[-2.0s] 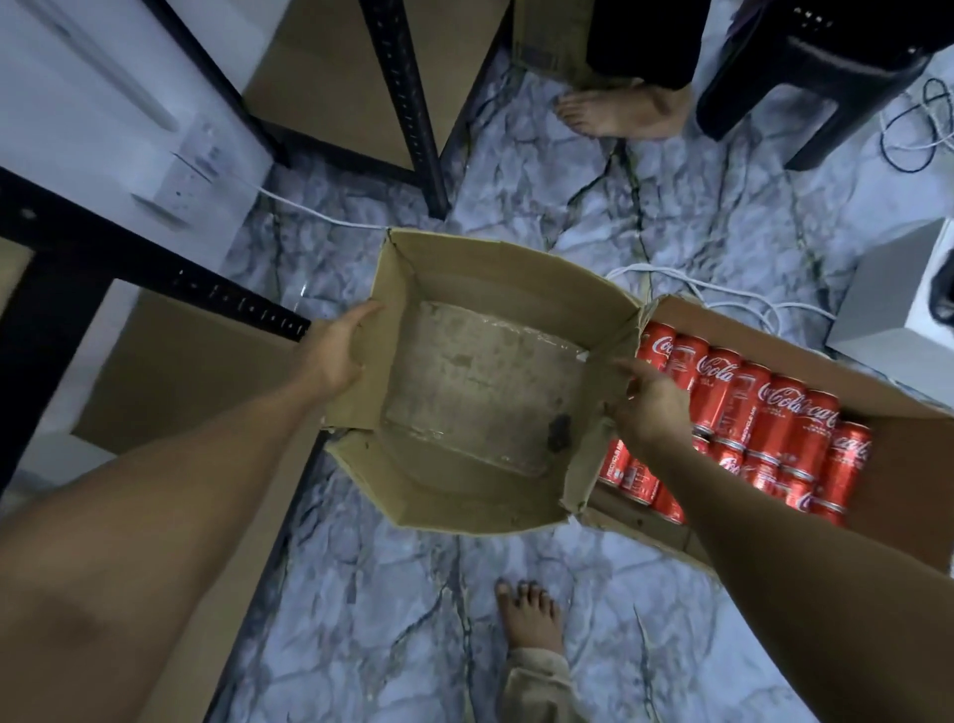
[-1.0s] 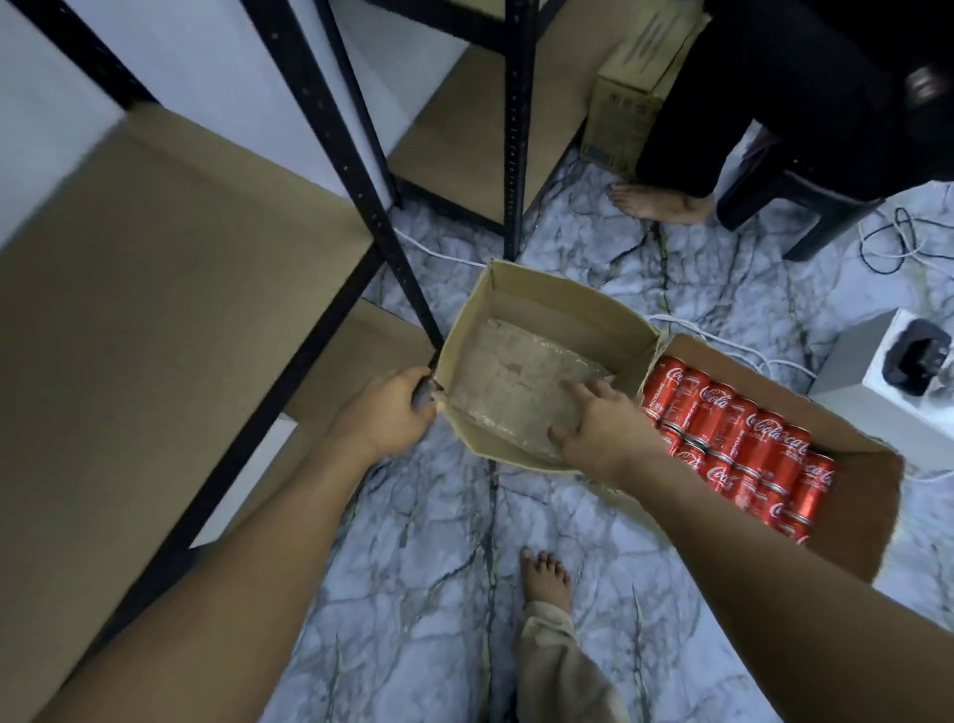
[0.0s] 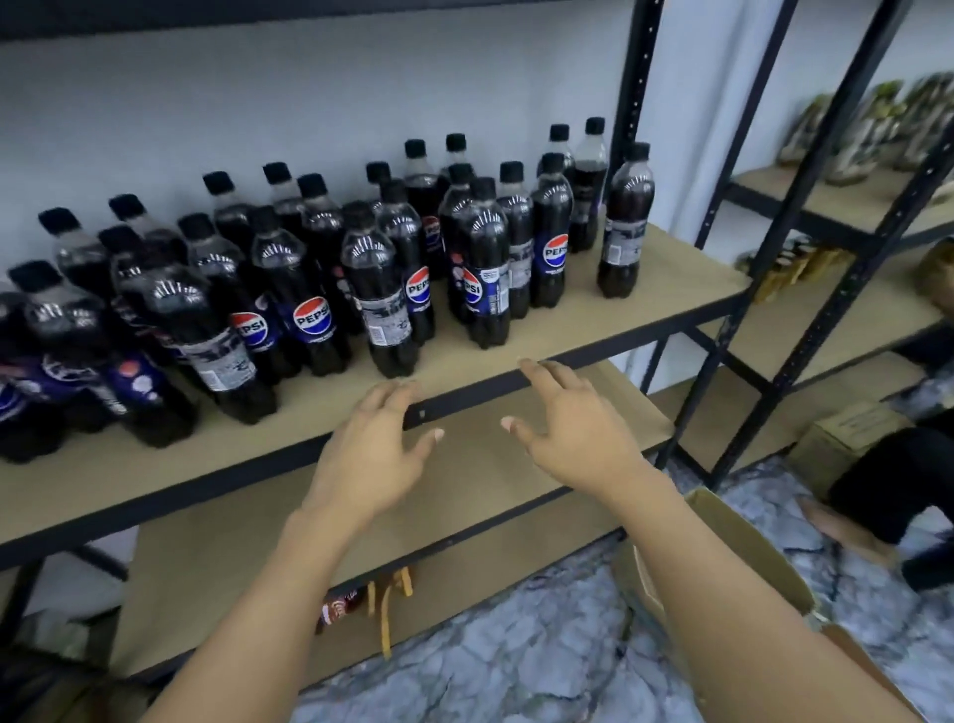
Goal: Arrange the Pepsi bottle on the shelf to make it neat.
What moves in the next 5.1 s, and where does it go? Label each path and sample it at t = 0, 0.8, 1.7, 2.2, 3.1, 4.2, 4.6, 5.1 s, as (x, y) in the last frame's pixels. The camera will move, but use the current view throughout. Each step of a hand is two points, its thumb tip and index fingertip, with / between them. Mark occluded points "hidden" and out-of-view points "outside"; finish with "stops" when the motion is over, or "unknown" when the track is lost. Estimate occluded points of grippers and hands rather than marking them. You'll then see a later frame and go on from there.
Pepsi bottle with black cap: (484, 265) (476, 263) (456, 249) stops
Pepsi bottle with black cap: (626, 222) (626, 222) (626, 222) (626, 222) (601, 228) (519, 211) stops
left hand: (440, 427)/(421, 379) (417, 356)/(370, 336) (414, 346)/(370, 333) (443, 348)/(412, 328) (534, 302)/(490, 285) (531, 313)/(481, 292) (531, 310)/(483, 293) (562, 307)/(539, 291)
right hand: (507, 413)/(524, 352) (476, 324)/(494, 284) (451, 312)/(477, 275) (537, 286)/(552, 262) (596, 280)/(613, 243) (544, 282)/(542, 247) (593, 228)/(611, 201) (593, 230)/(603, 203)

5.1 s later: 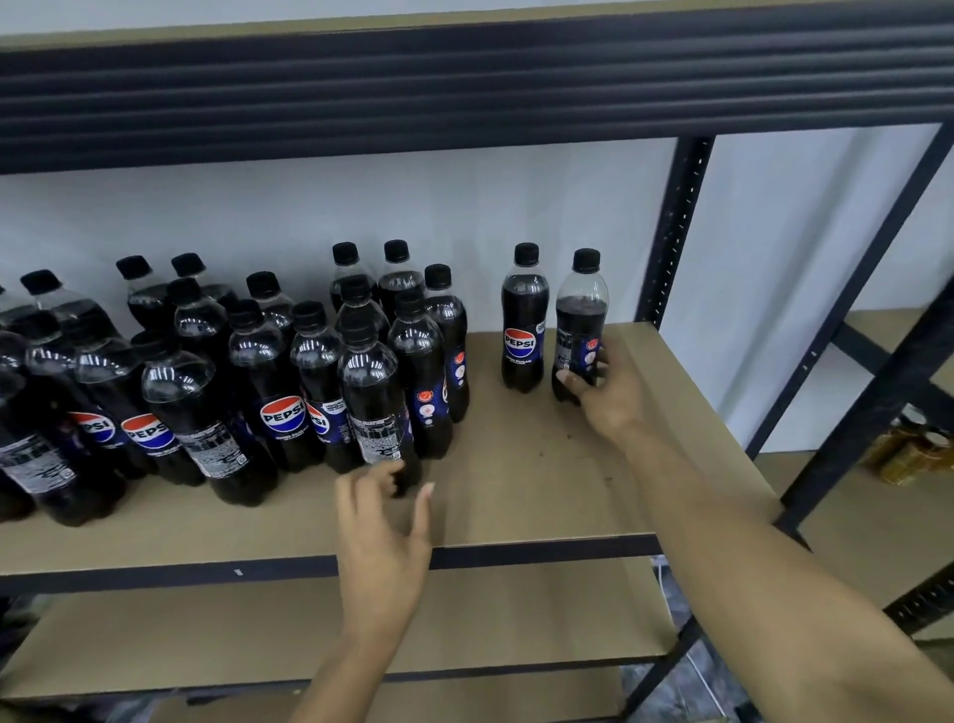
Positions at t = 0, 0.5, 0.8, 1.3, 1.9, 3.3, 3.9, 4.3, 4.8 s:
Pepsi bottle with black cap: (523, 319) (525, 317) (525, 315) (528, 314) (567, 303) (565, 288) stops
Pepsi bottle with lower fill level: (578, 326) (625, 345) (629, 325) (632, 295) (636, 298) (611, 285) stops
left hand: (428, 492)/(400, 465) (541, 396)/(506, 361) (539, 373)/(510, 346) (537, 373)/(516, 346) (573, 361)/(552, 330) (570, 345)/(547, 319) (569, 346)/(545, 322) (565, 384)/(539, 348) (506, 487)/(495, 452)
right hand: (560, 373)/(587, 338) (603, 399)/(630, 362) (604, 377)/(635, 348) (591, 339)/(640, 320) (611, 356)/(641, 314) (595, 335)/(619, 307) (597, 334)/(619, 307) (592, 359)/(624, 329) (530, 460)/(535, 427)

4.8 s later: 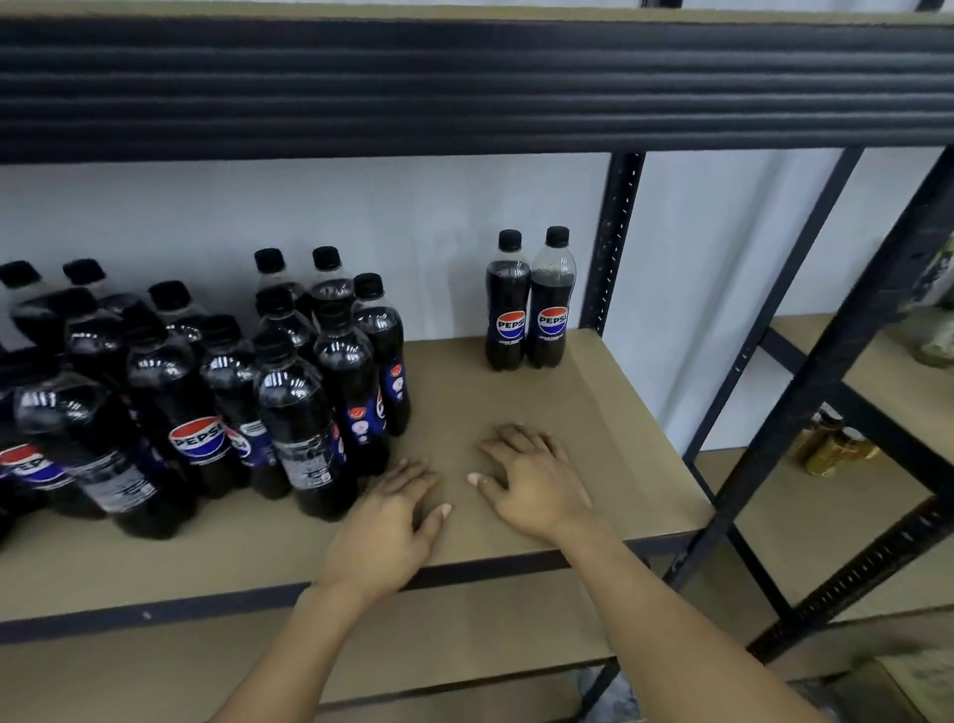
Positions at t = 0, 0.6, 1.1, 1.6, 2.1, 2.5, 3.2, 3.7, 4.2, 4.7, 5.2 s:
Pepsi bottle with black cap: (352, 391) (352, 391) (352, 391) (352, 391) (352, 391) (355, 383) (373, 368) (454, 384) (467, 381) (464, 386) (507, 356)
Pepsi bottle with black cap: (382, 353) (382, 353) (382, 353) (391, 355) (528, 379) (550, 377) (526, 372) (557, 374) (568, 377) (576, 332) (576, 325)
left hand: (446, 504)/(438, 467) (424, 525)/(421, 488) (425, 522)/(422, 486) (424, 515)/(412, 484) (428, 492)/(349, 444) (426, 485)/(353, 441) (413, 429)/(354, 407) (462, 461)/(428, 409) (495, 439)/(451, 410) (490, 446)/(447, 416) (530, 410)/(490, 380)
right hand: (473, 473)/(480, 438) (459, 477)/(471, 442) (393, 410)/(403, 353) (401, 408)/(410, 369) (513, 427)/(523, 388) (537, 422)/(549, 378) (529, 424)/(539, 383) (544, 422)/(573, 381) (547, 438)/(576, 384) (572, 392)/(577, 343) (571, 382)/(578, 335)

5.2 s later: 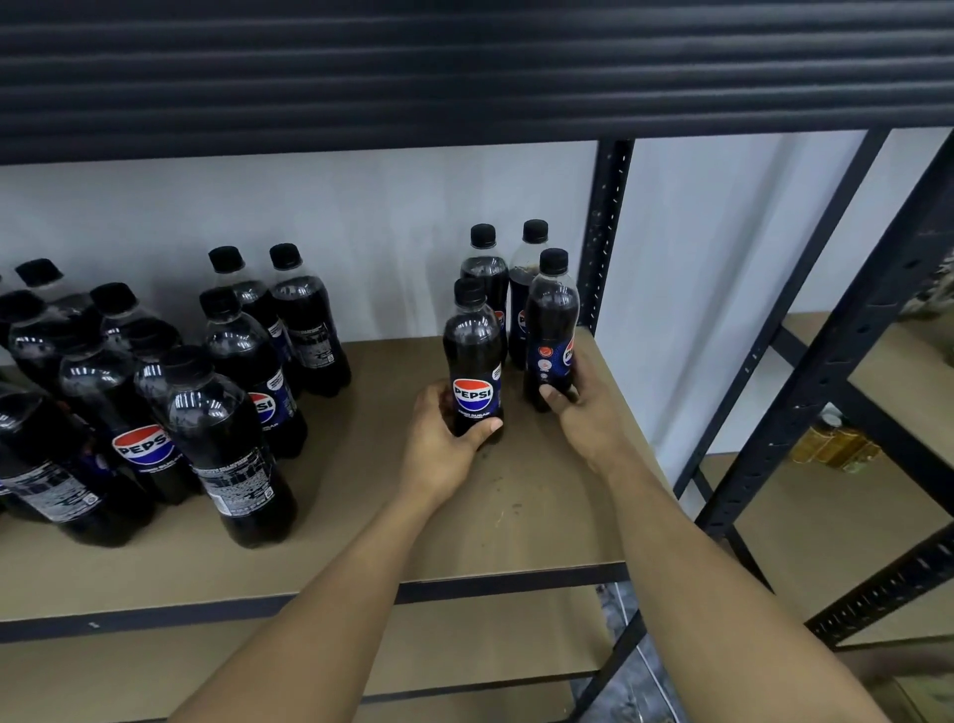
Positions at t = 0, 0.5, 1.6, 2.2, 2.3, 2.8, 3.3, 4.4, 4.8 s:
Pepsi bottle with black cap: (474, 362) (485, 348) (495, 358) stops
Pepsi bottle with black cap: (550, 329) (554, 337) (561, 356) (557, 360) stops
left hand: (498, 420)/(459, 386) (495, 417)/(469, 382) (513, 426)/(478, 391) (507, 434)/(481, 390) (514, 434)/(480, 391) (514, 431)/(479, 396) (508, 433)/(474, 393) (507, 434)/(472, 393) (457, 508)/(439, 467)
right hand: (546, 390)/(555, 339) (550, 398)/(566, 348) (544, 421)/(572, 376) (543, 423)/(574, 380) (543, 424)/(574, 382) (548, 421)/(572, 378) (546, 419)/(571, 376) (549, 422)/(573, 380) (512, 483)/(525, 451)

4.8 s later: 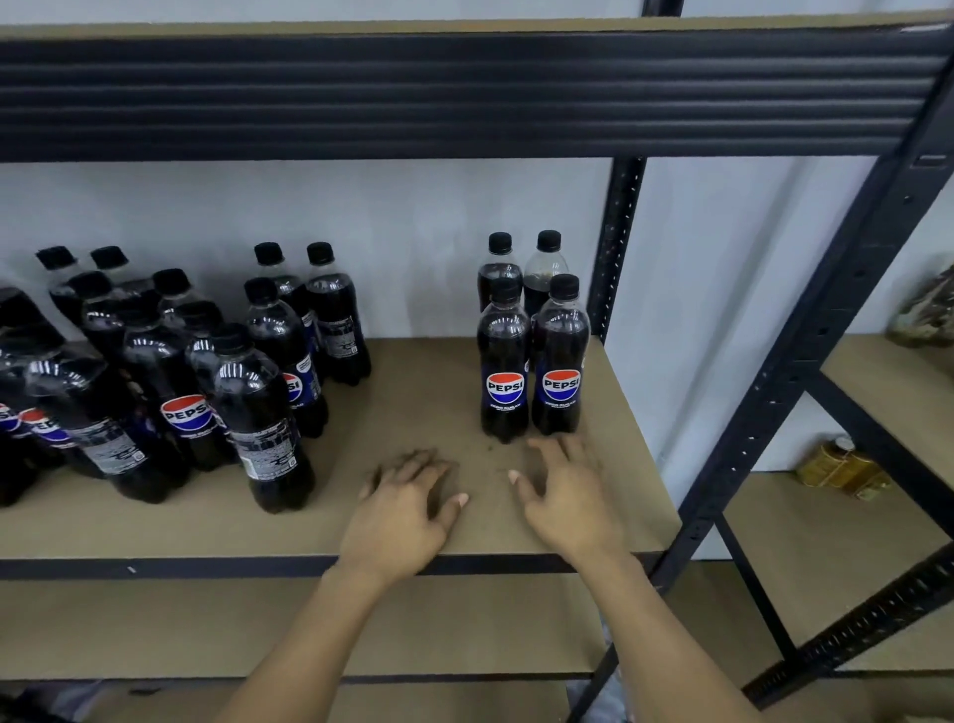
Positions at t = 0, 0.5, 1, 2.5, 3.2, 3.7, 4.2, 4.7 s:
Pepsi bottle with black cap: (209, 380) (209, 380) (209, 380) (209, 380) (209, 380) (221, 380) (327, 380) (376, 336)
Pepsi bottle with black cap: (258, 420) (258, 420) (277, 414) (419, 368) (421, 369) (419, 368) (423, 373) (431, 369)
left hand: (462, 488)/(449, 452) (280, 506)/(244, 485) (286, 491)/(262, 455) (307, 438)/(286, 417) (354, 441)/(326, 391) (276, 440)/(222, 430) (363, 444)/(334, 409) (399, 393)/(379, 361)
right hand: (515, 471)/(530, 442) (421, 489)/(432, 461) (321, 496)/(341, 447) (399, 431)/(436, 390) (404, 433)/(436, 389) (402, 433)/(435, 390) (400, 436)/(440, 399) (409, 429)/(452, 393)

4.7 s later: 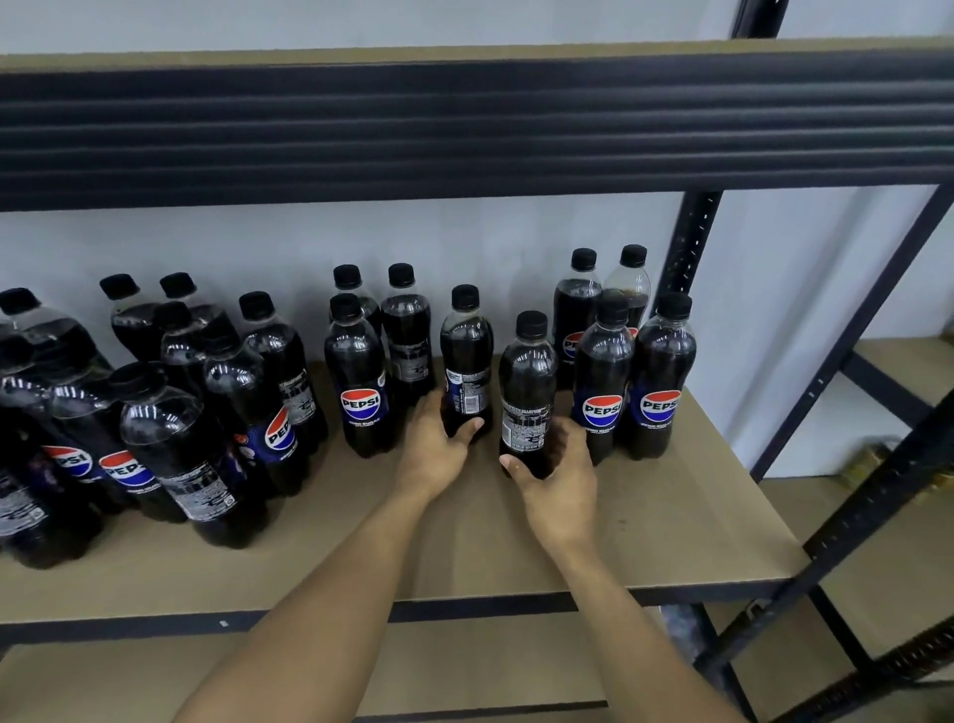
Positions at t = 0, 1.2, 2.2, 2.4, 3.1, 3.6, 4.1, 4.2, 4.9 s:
Pepsi bottle with black cap: (467, 362) (444, 355) (444, 361) (441, 358) (442, 358) (450, 349) (456, 342) (451, 342) (445, 341)
Pepsi bottle with black cap: (526, 395) (517, 381) (520, 346) (513, 351) (512, 344) (520, 343) (516, 341) (515, 342) (507, 334)
left hand: (481, 419)/(454, 385) (454, 411)/(429, 387) (449, 417)/(422, 382) (441, 420)/(415, 389) (463, 417)/(417, 390) (468, 406)/(431, 373) (475, 397)/(440, 369) (471, 396)/(438, 366) (454, 397)/(428, 367)
right hand: (502, 458)/(547, 418) (499, 445)/(531, 402) (499, 402)/(523, 369) (495, 412)/(532, 370) (495, 405)/(531, 369) (506, 403)/(534, 364) (493, 396)/(529, 369) (497, 398)/(529, 369) (493, 394)/(515, 366)

